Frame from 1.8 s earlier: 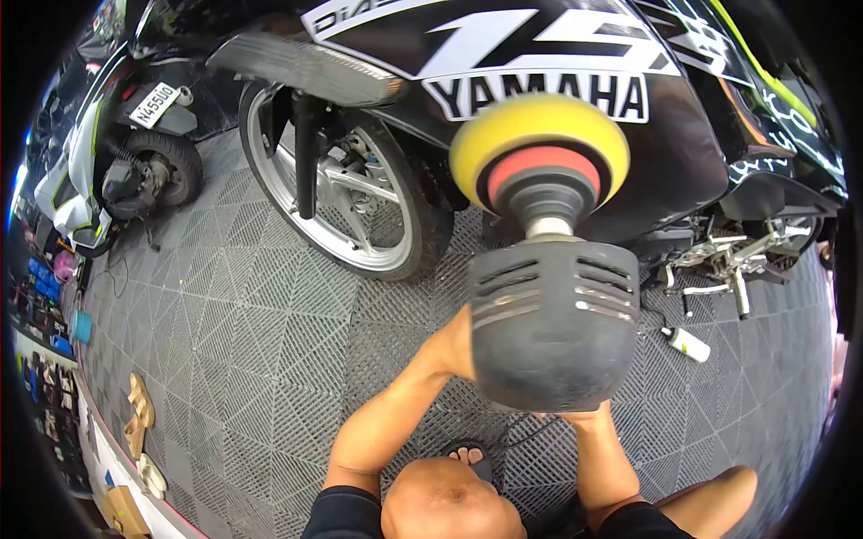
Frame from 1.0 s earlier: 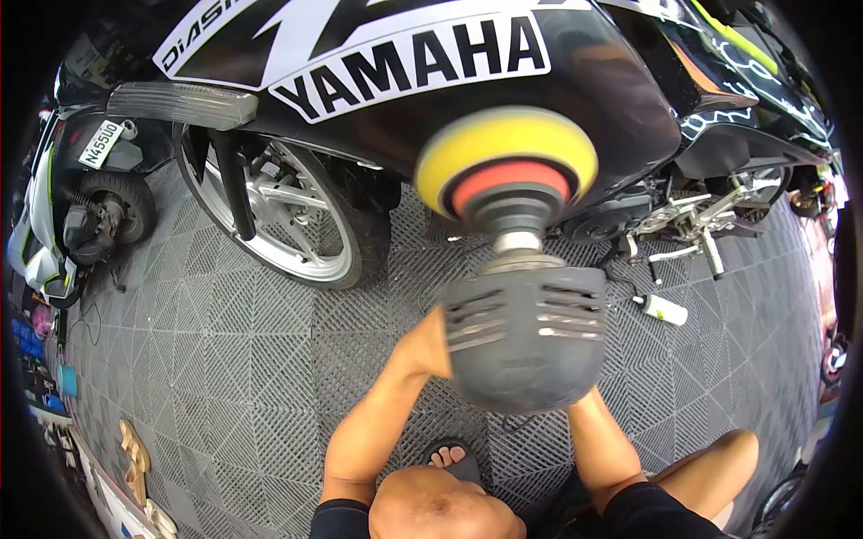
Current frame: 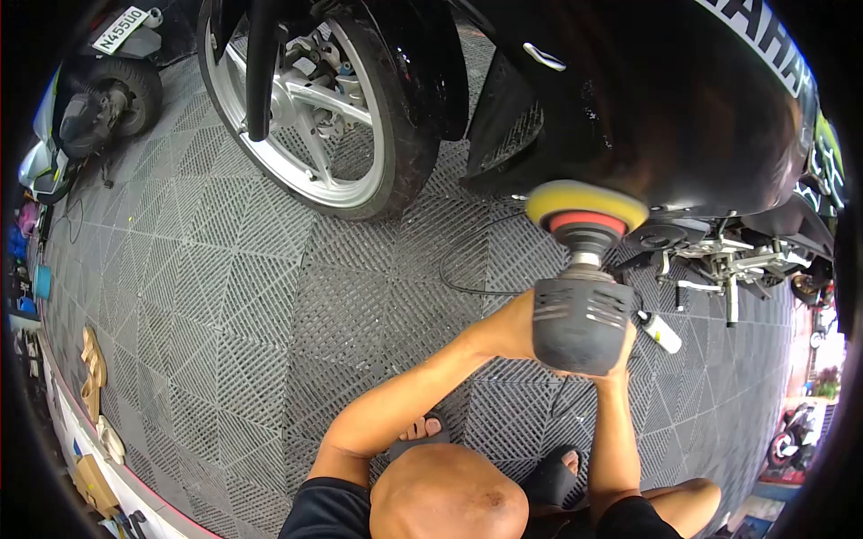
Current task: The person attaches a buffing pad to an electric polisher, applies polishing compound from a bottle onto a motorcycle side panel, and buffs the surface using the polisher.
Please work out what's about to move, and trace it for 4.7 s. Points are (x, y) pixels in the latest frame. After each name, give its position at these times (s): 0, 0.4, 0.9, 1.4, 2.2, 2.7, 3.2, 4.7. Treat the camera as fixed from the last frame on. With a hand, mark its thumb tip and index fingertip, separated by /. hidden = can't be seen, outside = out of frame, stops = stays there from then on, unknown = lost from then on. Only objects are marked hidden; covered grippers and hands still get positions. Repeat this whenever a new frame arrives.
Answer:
electric polisher with yellow buffing pad: (584, 299) (556, 296) (605, 312) (612, 312) (592, 300) (511, 275) (552, 291) (527, 285)
left hand: (572, 371)/(603, 299) (573, 357)/(601, 296) (618, 381)/(654, 306) (629, 380)/(656, 304) (604, 398)/(624, 316) (539, 332)/(536, 277) (565, 356)/(573, 289) (562, 338)/(562, 275)
right hand: (567, 337)/(591, 299) (544, 354)/(584, 295) (587, 359)/(626, 307) (602, 378)/(646, 303) (578, 387)/(620, 305) (530, 323)/(555, 282) (543, 351)/(586, 291) (545, 329)/(575, 282)

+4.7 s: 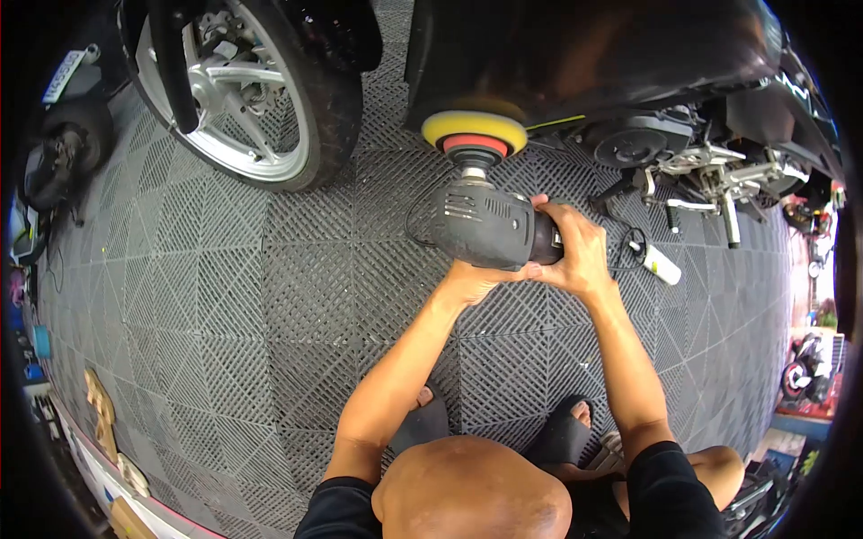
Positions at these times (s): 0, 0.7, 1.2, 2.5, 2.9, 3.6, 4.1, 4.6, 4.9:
electric polisher with yellow buffing pad: (488, 218) (509, 222) (671, 230) (429, 201) (465, 217) (526, 227) (573, 231) (543, 228) (563, 218)
left hand: (539, 274)/(527, 201) (575, 279)/(556, 199) (660, 325)/(672, 231) (467, 242)/(456, 188) (518, 266)/(507, 199) (590, 289)/(563, 209) (639, 310)/(615, 201) (599, 322)/(573, 217) (598, 320)/(593, 204)
right hand: (519, 267)/(545, 208) (554, 280)/(572, 203) (652, 250)/(657, 207) (463, 235)/(478, 188) (498, 261)/(520, 202) (565, 296)/(576, 212) (592, 312)/(606, 210) (559, 312)/(572, 218) (570, 304)/(600, 205)

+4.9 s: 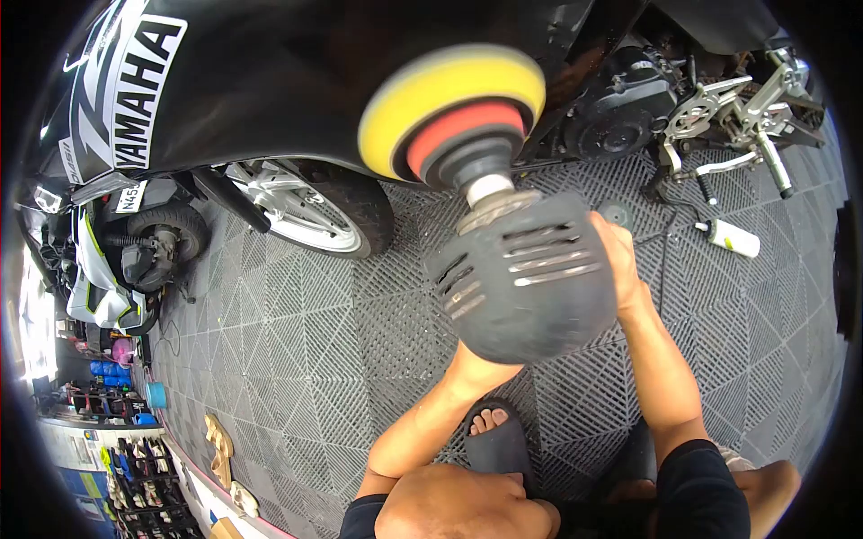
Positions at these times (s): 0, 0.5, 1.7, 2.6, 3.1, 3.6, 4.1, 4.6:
electric polisher with yellow buffing pad: (512, 249) (476, 255) (479, 322) (460, 270) (473, 266) (489, 258) (514, 242) (523, 245)
left hand: (574, 338)/(536, 228) (534, 287)/(504, 229) (459, 412)/(430, 358) (440, 352)/(413, 301) (453, 352)/(423, 301) (466, 351)/(436, 296) (486, 360)/(454, 295) (505, 371)/(478, 314)
right hand: (548, 325)/(556, 221) (522, 295)/(524, 231) (471, 387)/(468, 323) (445, 310)/(441, 275) (467, 316)/(463, 274) (485, 313)/(484, 266) (511, 331)/(512, 260) (526, 330)/(521, 272)

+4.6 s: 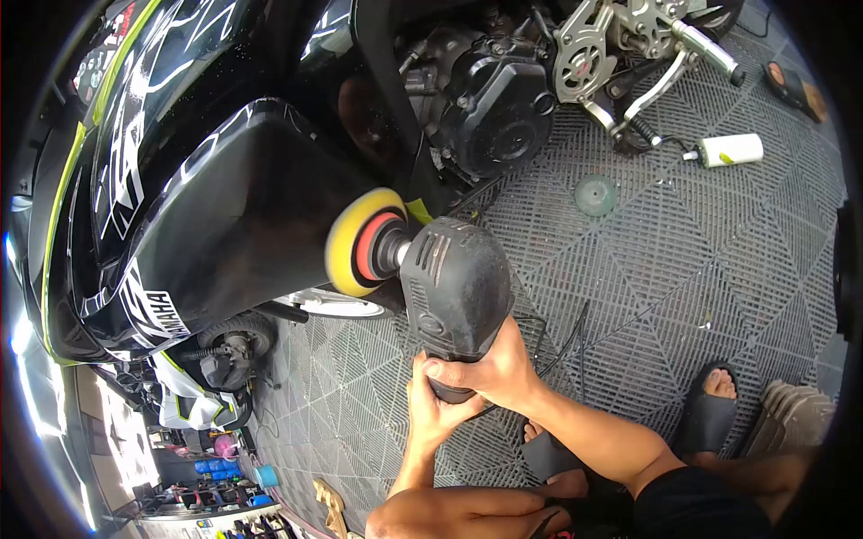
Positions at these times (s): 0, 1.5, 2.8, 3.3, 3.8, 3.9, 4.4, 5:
electric polisher with yellow buffing pad: (448, 290) (453, 289) (463, 304) (477, 291) (488, 274) (488, 270) (491, 260) (487, 239)
left hand: (483, 391)/(445, 351) (490, 387)/(443, 340) (482, 374)/(444, 345) (496, 363)/(455, 338) (545, 359)/(508, 324) (551, 354)/(511, 319) (555, 358)/(515, 322) (564, 365)/(513, 309)
right hand: (430, 370)/(438, 318) (426, 378)/(439, 318) (451, 354)/(454, 306) (470, 323)/(462, 306) (506, 309)/(488, 277) (511, 303)/(489, 274) (520, 289)/(487, 266) (525, 286)/(478, 244)

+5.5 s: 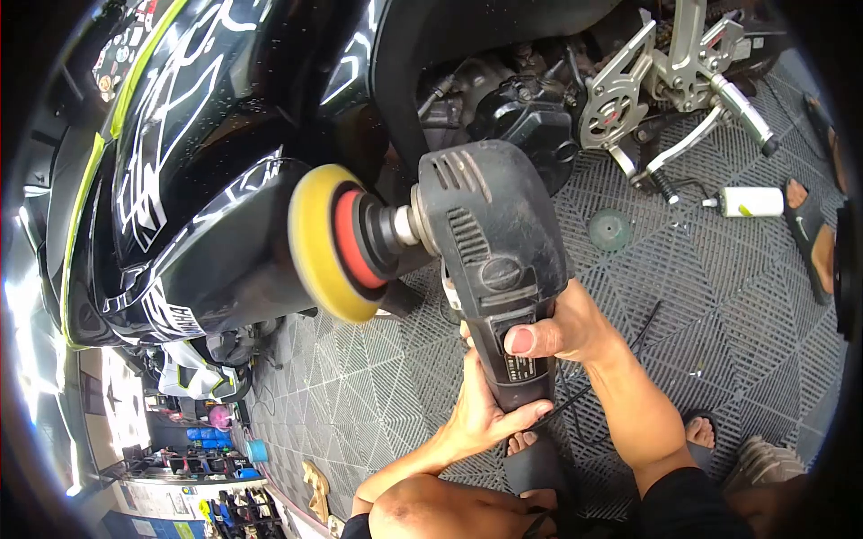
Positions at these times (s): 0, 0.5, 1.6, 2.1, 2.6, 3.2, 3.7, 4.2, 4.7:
electric polisher with yellow buffing pad: (485, 253) (428, 383) (394, 345) (311, 358) (204, 354) (115, 354) (105, 363) (100, 354) (101, 372)
left hand: (546, 407)/(501, 336) (514, 501)/(529, 457) outside/(482, 416) outside/(445, 421) outside/(363, 430) outside/(224, 417) (146, 525)/(181, 435) (123, 501)/(154, 413) (142, 527)/(165, 420)
right hand: (505, 344)/(465, 272) outside/(386, 417) outside/(361, 394) outside/(317, 399) (103, 483)/(237, 391) (63, 431)/(129, 388) (69, 435)/(115, 377) (61, 420)/(102, 368) (66, 436)/(122, 386)

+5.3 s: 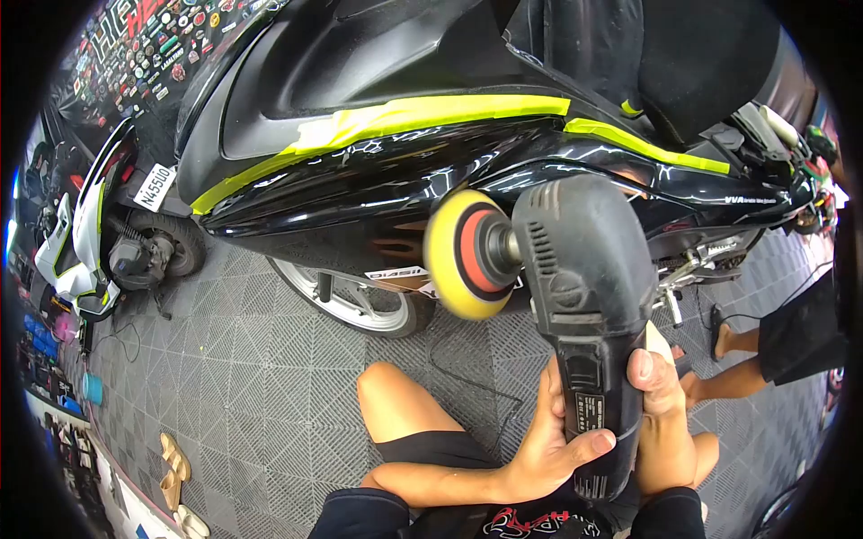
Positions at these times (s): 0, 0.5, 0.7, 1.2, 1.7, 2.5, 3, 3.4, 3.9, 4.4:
electric polisher with yellow buffing pad: (583, 294) (605, 328) (609, 314) (589, 289) (602, 296) (604, 296) (629, 311) (633, 308) (655, 334) (645, 322)
left hand: (609, 433)/(586, 351) (629, 444)/(614, 369) (628, 431)/(607, 351) (629, 415)/(596, 327) (635, 415)/(611, 337) (642, 412)/(618, 333) (657, 402)/(637, 348) (657, 398)/(636, 342) (666, 407)/(650, 360) (662, 400)/(638, 349)
right hand: (641, 363)/(567, 313) (644, 382)/(596, 331) (660, 370)/(606, 318) (654, 349)/(591, 293) (659, 341)/(600, 302) (658, 347)/(609, 305) (675, 346)/(629, 333) (678, 340)/(633, 327) (694, 364)/(647, 345) (685, 352)/(643, 334)

